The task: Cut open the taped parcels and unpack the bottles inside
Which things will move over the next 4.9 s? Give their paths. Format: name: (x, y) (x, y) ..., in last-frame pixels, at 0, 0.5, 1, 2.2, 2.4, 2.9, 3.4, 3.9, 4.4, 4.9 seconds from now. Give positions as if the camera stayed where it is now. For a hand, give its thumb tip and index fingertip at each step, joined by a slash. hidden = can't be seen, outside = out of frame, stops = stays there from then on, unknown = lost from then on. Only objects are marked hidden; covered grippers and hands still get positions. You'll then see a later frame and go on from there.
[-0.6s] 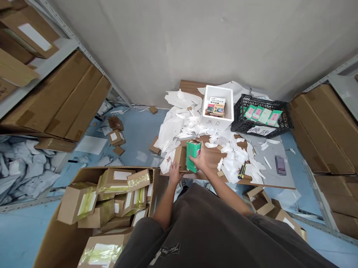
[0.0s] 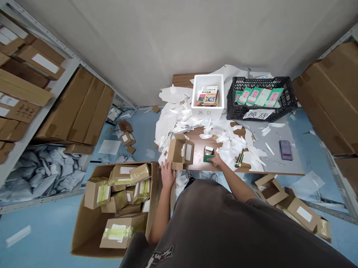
green product box: (209, 155) (211, 156) (211, 158) (211, 159) (212, 160) (211, 159) (210, 161) (210, 157) (212, 158) (220, 166)
pink bottle: hidden hidden (210, 157) (211, 157) (212, 159) (211, 157) (211, 157) (210, 156) (216, 151) (223, 137)
left hand: (174, 171)/(171, 161) (210, 154)/(210, 148) (205, 157)/(202, 147) (213, 164)/(210, 151) (212, 165)/(209, 152) (212, 165)/(209, 153) (212, 168)/(211, 153) (213, 163)/(210, 151) (215, 163)/(206, 143) (226, 151)/(217, 133)
right hand: (208, 159)/(208, 149) (209, 162)/(212, 148) (210, 162)/(208, 152) (215, 154)/(216, 150) (210, 155)/(212, 152) (213, 143)/(214, 146) unknown

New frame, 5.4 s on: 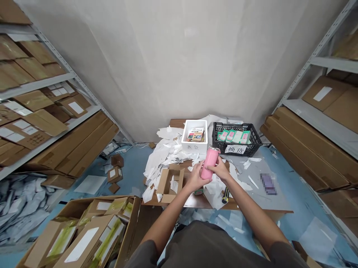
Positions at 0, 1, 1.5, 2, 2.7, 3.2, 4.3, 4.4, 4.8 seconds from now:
pink bottle: (210, 163) (206, 161) (205, 162) (206, 164) (207, 165) (206, 167) (200, 182) (199, 181) (199, 185)
left hand: (211, 180)/(204, 160) (209, 180)/(199, 154) (209, 182)/(198, 154) (212, 183)/(199, 155) (213, 184)/(201, 158) (210, 187)/(200, 160) (199, 180)/(199, 169) (201, 183)/(200, 171) (202, 184)/(198, 177)
right hand: (205, 166)/(209, 154) (203, 172)/(210, 150) (204, 172)/(211, 151) (204, 173)/(209, 153) stops

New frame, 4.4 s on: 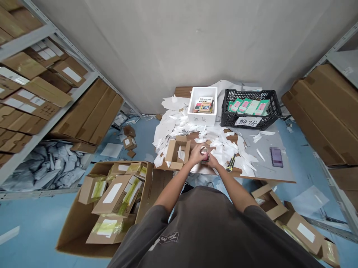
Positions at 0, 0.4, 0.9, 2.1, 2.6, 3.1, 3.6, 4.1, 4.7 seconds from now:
green product box: (205, 159) (205, 158) (203, 157) (201, 159) (202, 156) (204, 153) (198, 143) (239, 123) (236, 95)
left hand: (205, 155)/(205, 144) (206, 156)/(203, 148) (203, 155)/(200, 152) (200, 166)/(199, 152) unknown

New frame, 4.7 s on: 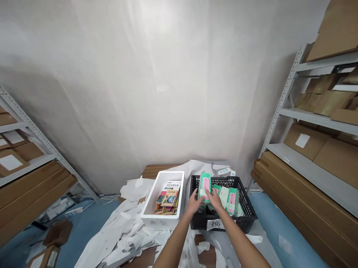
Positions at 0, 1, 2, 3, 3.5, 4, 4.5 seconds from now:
left hand: (204, 197)/(198, 189) outside/(142, 250) outside unknown

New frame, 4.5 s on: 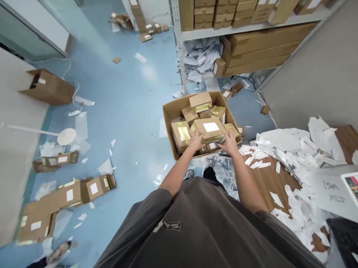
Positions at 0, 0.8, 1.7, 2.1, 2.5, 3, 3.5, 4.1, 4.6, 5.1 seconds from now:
taped parcel with white label: (210, 130) (201, 131) (234, 133) (277, 180) (272, 193) (282, 196) (285, 196) (296, 198) (299, 201) (283, 193)
left hand: (203, 145)/(204, 134) (195, 140)/(195, 134) (219, 142)/(225, 132) (259, 176)/(274, 171) (263, 191)/(277, 187) (303, 199)/(321, 198) (275, 206)/(289, 201) (316, 197)/(316, 186) (310, 204)/(316, 195) (291, 198)/(297, 185)
right hand: (217, 144)/(221, 130) (212, 141)/(208, 128) (236, 156)/(246, 138) (269, 199)/(287, 192) (266, 210)/(283, 206) (292, 214)/(285, 211) (274, 213)/(290, 211) (326, 216)/(331, 217) (316, 219)/(327, 217) unknown

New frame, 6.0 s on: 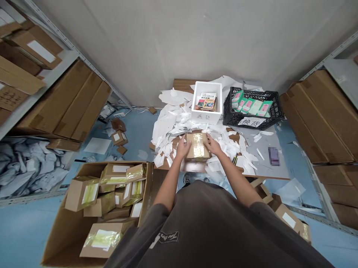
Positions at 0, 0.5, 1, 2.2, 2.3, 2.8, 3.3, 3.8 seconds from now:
yellow and black utility knife: (235, 160) (235, 160) (235, 160) (234, 152) (218, 138) (195, 138) (197, 145) (204, 156)
left hand: (192, 143)/(186, 135) (190, 142)/(185, 134) (191, 160)/(191, 140) (192, 158)/(192, 137) stops
right hand: (204, 143)/(207, 134) (204, 138)/(208, 130) (217, 154)/(220, 144) (231, 152)/(235, 149) (216, 142)/(219, 136) (196, 143)/(196, 135) (196, 152)/(197, 142) (204, 164)/(203, 156)

